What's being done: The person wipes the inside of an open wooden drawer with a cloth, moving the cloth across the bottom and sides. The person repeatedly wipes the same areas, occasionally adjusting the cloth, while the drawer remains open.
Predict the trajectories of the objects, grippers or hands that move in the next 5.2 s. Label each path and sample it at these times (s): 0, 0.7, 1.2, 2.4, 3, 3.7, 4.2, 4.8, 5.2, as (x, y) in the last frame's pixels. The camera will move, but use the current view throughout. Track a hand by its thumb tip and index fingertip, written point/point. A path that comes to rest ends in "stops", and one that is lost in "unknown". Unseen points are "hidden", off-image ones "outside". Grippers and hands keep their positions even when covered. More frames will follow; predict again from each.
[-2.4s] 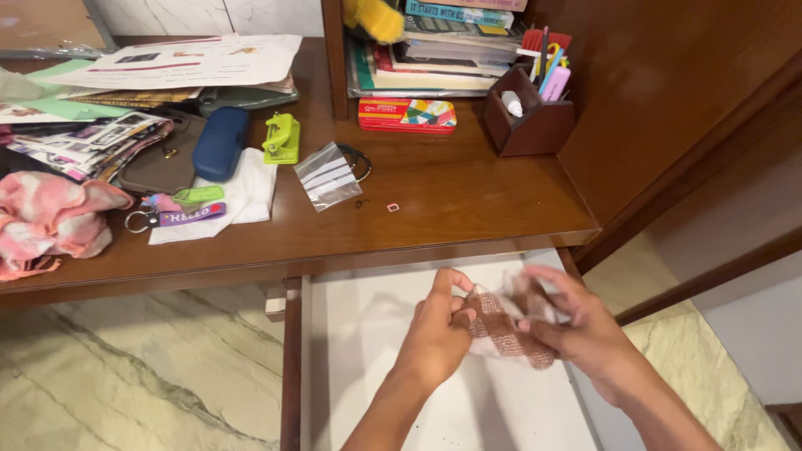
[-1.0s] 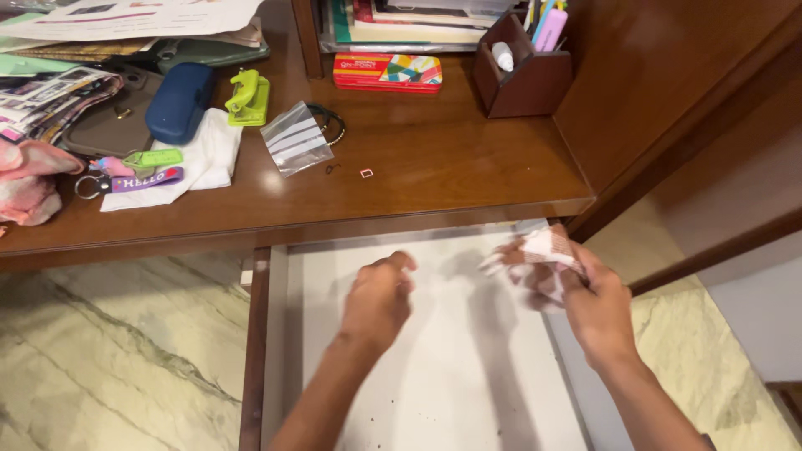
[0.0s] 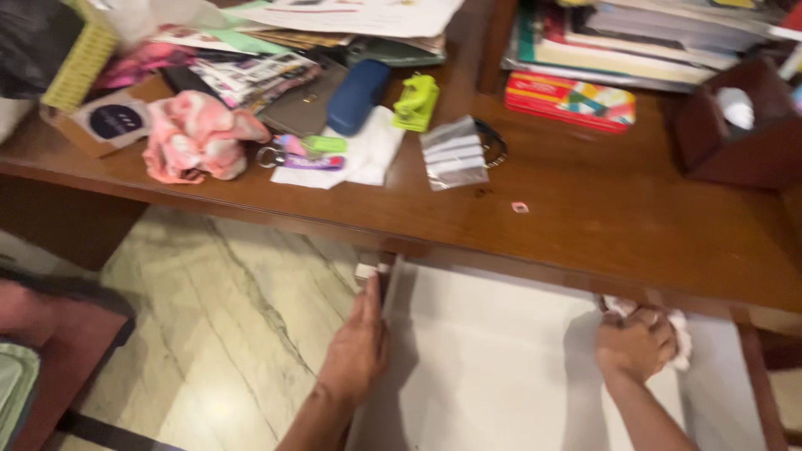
brown and white checked cloth: (654, 328) (409, 294) (431, 288) (425, 346) (483, 319) (412, 281) (408, 383) (406, 327) (442, 382)
left hand: (382, 324)/(365, 275) (372, 328)/(357, 281) (373, 328)/(359, 280) (375, 324)/(357, 280) (369, 338)/(370, 280) (366, 338)/(369, 287) (371, 349)/(371, 291) (367, 349)/(373, 296) (373, 364)/(371, 308)
right hand: (612, 316)/(644, 308) (427, 297)/(408, 276) (443, 283)/(433, 270) (440, 349)/(415, 321) (510, 328)/(475, 292) (419, 293)/(433, 260) (415, 388)/(390, 358) (417, 335)/(394, 303) (452, 372)/(437, 352)

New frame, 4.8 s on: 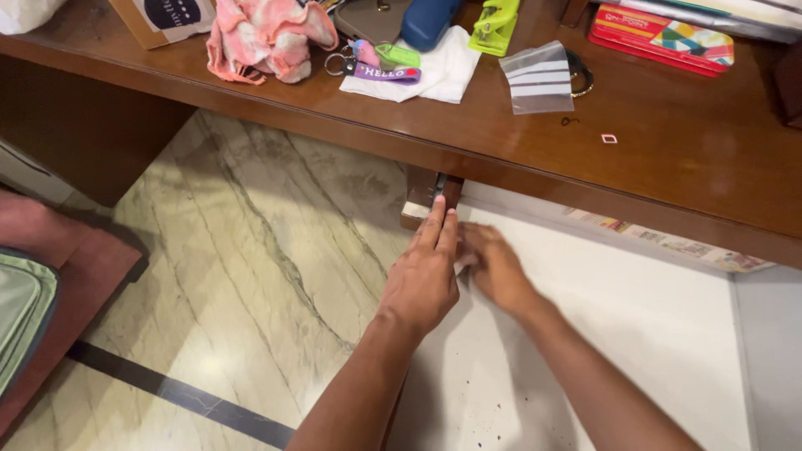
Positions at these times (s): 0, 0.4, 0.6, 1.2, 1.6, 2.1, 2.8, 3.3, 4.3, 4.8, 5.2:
brown and white checked cloth: (466, 257) (498, 316) (528, 253) (511, 347) (458, 398) (507, 383) (492, 239) (445, 301) (669, 287) (694, 383) (715, 303)
left hand: (437, 265)/(448, 212) (443, 280)/(445, 223) (438, 281)/(443, 228) (436, 304)/(435, 247) (430, 310)/(434, 255) (433, 315)/(435, 255) (409, 319)/(410, 260) (418, 303)/(411, 246) (443, 306)/(451, 263) (482, 312)/(502, 257) (500, 309)/(518, 254)
right hand: (477, 266)/(457, 231) (511, 306)/(495, 287) (542, 269)/(532, 235) (518, 333)/(504, 317) (474, 428)/(446, 400) (529, 411)/(497, 368) (501, 250)/(487, 232) (467, 313)/(444, 286) (694, 310)/(690, 283) (702, 423)/(703, 396) (769, 353)/(724, 294)

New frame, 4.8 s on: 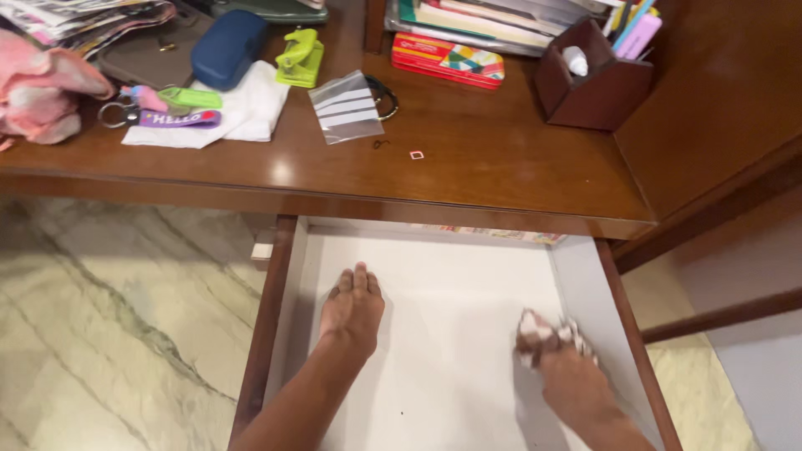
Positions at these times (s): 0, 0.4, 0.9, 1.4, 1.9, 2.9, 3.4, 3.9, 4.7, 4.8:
brown and white checked cloth: (546, 337) (537, 270) (558, 327) (585, 365) (586, 374) (580, 251) (566, 291) (427, 260) (524, 253) (524, 251)
left hand: (355, 334)/(365, 273) (373, 325)/(379, 266) (370, 329)/(384, 263) (358, 326)/(381, 267) (424, 344)/(429, 283) (414, 215)/(466, 180) (419, 221)/(469, 184) (421, 221)/(469, 186) (424, 227)/(463, 191) (423, 228)/(460, 191)
right hand: (557, 370)/(555, 345) (579, 302)/(541, 261) (557, 353)/(562, 325) (583, 364)/(576, 367) (620, 336)/(604, 350) (571, 277)/(579, 259) (522, 252)/(542, 249) (438, 278)/(432, 266) (507, 285)/(524, 262) (509, 286)/(524, 263)

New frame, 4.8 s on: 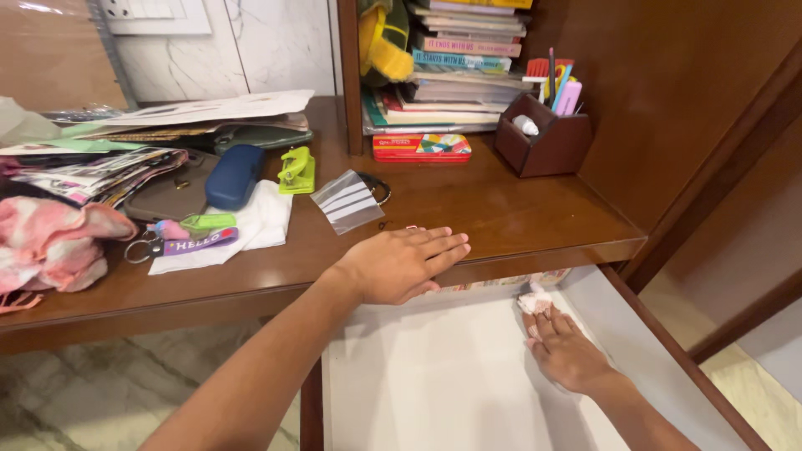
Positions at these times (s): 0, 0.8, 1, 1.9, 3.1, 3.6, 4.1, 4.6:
brown and white checked cloth: (535, 302) (526, 315) (522, 313) (522, 303) (346, 337) (348, 325) outside (415, 356)
left hand: (435, 291)/(461, 248) (433, 300)/(460, 261) (430, 299)/(456, 259) (423, 305)/(446, 271) (334, 424)/(299, 364) (333, 421)/(304, 365) (330, 430)/(305, 376) outside/(303, 405)
right hand: (533, 341)/(539, 315) (526, 349)/(527, 322) (524, 352)/(529, 321) (521, 343)/(520, 312) (360, 360)/(343, 355) (370, 348)/(360, 335) outside (434, 356)/(400, 349)

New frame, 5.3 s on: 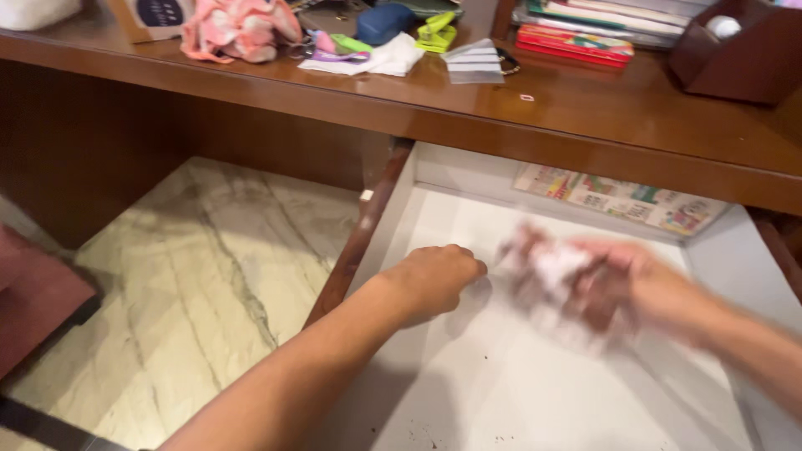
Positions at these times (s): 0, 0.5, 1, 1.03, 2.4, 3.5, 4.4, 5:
brown and white checked cloth: (566, 286) (549, 414) (647, 334) (649, 344) outside (667, 394) (611, 348) (568, 417)
left hand: (453, 292)/(469, 281) (479, 308)/(521, 283) (477, 306)/(506, 286) (477, 307)/(506, 289) (514, 351)/(542, 334) (494, 352)/(516, 335) (482, 319)/(510, 326) (487, 322)/(517, 321)
right hand: (579, 287)/(556, 252) outside/(514, 419) (701, 372)/(649, 322) (700, 384)/(650, 335) (737, 406)/(712, 420) (708, 447)/(689, 394) (650, 382)/(614, 343) outside/(545, 417)

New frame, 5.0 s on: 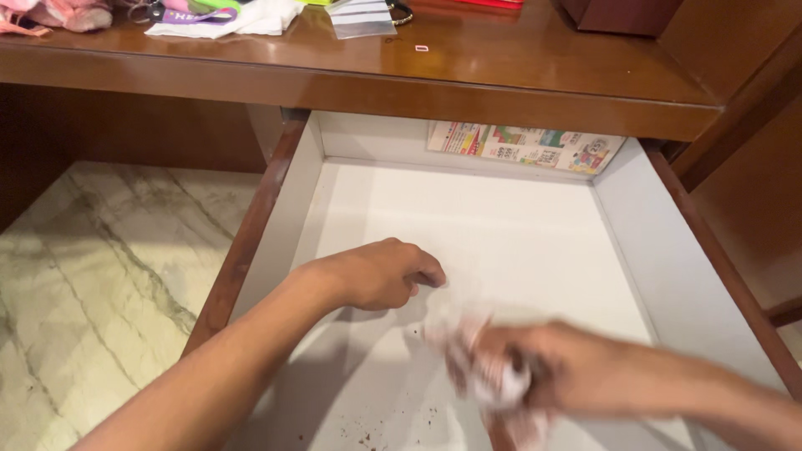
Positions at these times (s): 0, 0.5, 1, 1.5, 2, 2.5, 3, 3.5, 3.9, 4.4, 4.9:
brown and white checked cloth: (491, 370) (534, 265) (469, 234) (450, 188) (501, 219) (341, 307) (323, 232) (407, 219) (374, 300) (356, 195) (278, 317)
left hand: (407, 289)/(439, 283) (396, 286)/(430, 281) (452, 197)/(453, 203) (445, 200)/(452, 162) (340, 223)/(369, 177) (282, 217)/(331, 154) (303, 224)/(332, 161) (274, 233)/(321, 179) (265, 246)/(303, 189) (285, 215)/(263, 148) (281, 213)/(262, 158)
right hand: (527, 412)/(471, 374) (580, 354)/(560, 273) (492, 206)/(499, 205) (471, 184)/(477, 178) (500, 231)/(505, 197) (359, 314)/(322, 294) (316, 255)/(300, 238) (422, 252)/(387, 199) (397, 335)/(335, 295) (367, 195)/(343, 166) (295, 332)/(275, 294)

